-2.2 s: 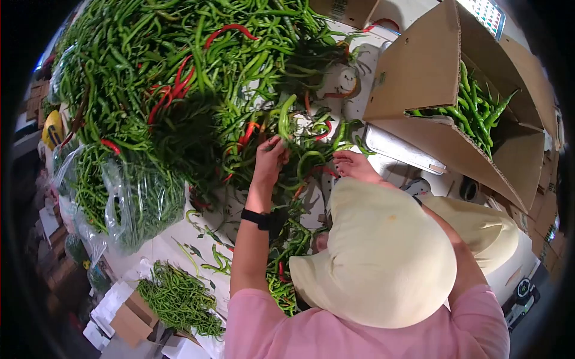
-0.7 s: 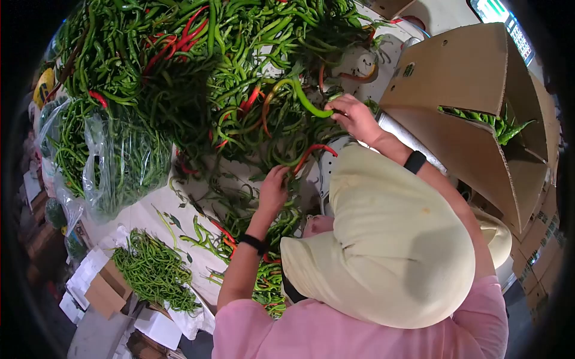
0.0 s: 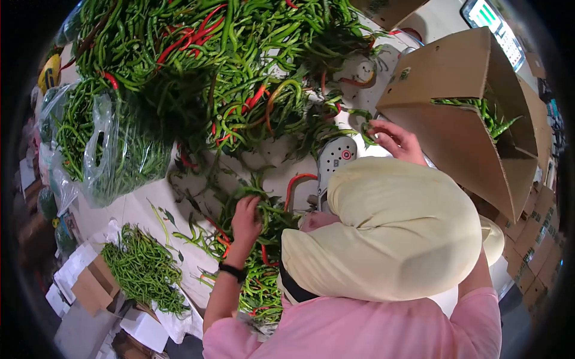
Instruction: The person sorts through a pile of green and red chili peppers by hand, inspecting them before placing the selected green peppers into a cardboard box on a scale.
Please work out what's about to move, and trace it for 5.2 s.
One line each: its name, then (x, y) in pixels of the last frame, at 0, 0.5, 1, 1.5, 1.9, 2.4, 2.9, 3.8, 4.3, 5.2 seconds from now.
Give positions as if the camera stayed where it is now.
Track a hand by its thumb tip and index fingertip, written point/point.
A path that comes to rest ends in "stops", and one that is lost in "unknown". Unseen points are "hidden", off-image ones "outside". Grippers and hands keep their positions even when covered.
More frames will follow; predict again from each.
slender bent green chili pepper: hidden hidden hidden hidden hidden hidden hidden (284, 116) (290, 77) (267, 113)
bunch of green chili peppers: hidden hidden hidden hidden hidden hidden hidden hidden (340, 81) (325, 77)
left hand: (255, 214)/(257, 199) (351, 122)/(356, 117) (247, 237)/(249, 226) (263, 135)/(269, 112) (248, 78)/(245, 71) (227, 114)/(226, 111) (216, 183)/(223, 174) (274, 135)/(274, 125) (282, 94)/(281, 87) (263, 99)/(263, 92)
right hand: (381, 135)/(374, 123) (425, 172)/(420, 162) (420, 168)/(415, 157) (433, 176)/(425, 162) (429, 168)/(424, 157) (433, 168)/(426, 159) (428, 168)/(420, 159) (363, 134)/(353, 123) (340, 104)/(332, 108) (331, 100)/(329, 94)

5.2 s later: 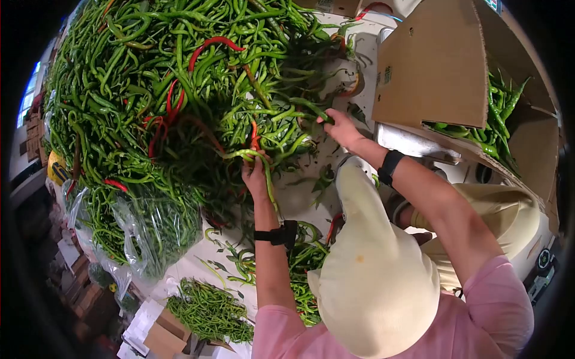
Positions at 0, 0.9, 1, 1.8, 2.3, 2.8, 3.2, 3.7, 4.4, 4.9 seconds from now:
slender bent green chili pepper: (266, 168) (283, 143) (277, 144) (238, 182) (344, 271) hidden hidden hidden hidden hidden
bunch of green chili peppers: (308, 106) (298, 117) (300, 115) (299, 147) (328, 196) hidden hidden hidden hidden hidden
long arched green chili pepper: hidden hidden hidden hidden hidden (310, 150) (320, 144) (304, 134) (470, 178) (506, 102)
thin green chili pepper: hidden hidden hidden hidden hidden (292, 123) (292, 123) (292, 123) (267, 127) (292, 217)
left hand: (257, 156)/(255, 149) (290, 159)/(291, 145) (282, 170)/(284, 152) (272, 210)/(274, 198) (314, 217)/(309, 201) (298, 183)/(298, 167) (304, 153)/(305, 144) (282, 136)/(283, 130) (245, 161)/(245, 149) (284, 243)/(285, 237)
right hand: (324, 128)/(319, 121) (308, 135)/(305, 129) (313, 137)/(310, 131) (335, 177)/(324, 166) (367, 261)/(317, 200) unknown

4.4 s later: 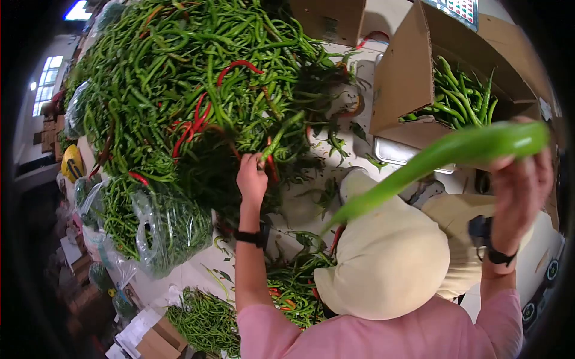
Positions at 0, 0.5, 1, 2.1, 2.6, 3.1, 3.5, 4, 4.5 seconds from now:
long arched green chili pepper: (440, 153) (462, 87) hidden hidden hidden hidden hidden hidden hidden
thin green chili pepper: (279, 136) (298, 222) hidden hidden hidden hidden hidden hidden hidden
hook-shaped green chili pepper: hidden hidden hidden (298, 129) hidden (463, 109) stops
wavy light green chili pepper: hidden hidden hidden hidden hidden hidden hidden (284, 152) (338, 128)
left hand: (259, 165)/(260, 154) (289, 248)/(291, 242) (292, 171)/(291, 160) (302, 182)/(305, 174) (320, 228)/(319, 216) (333, 134)/(329, 107) (322, 133)/(323, 111) (273, 187)/(276, 180) (296, 186)/(299, 181)
right hand: (520, 143)/(510, 109) (548, 161)/(552, 132) (544, 179)/(549, 147) (390, 140)/(372, 132) (546, 139)/(514, 86) (463, 189)/(453, 162) (423, 166)/(411, 154) (332, 166)/(324, 162) (334, 140)/(325, 138)

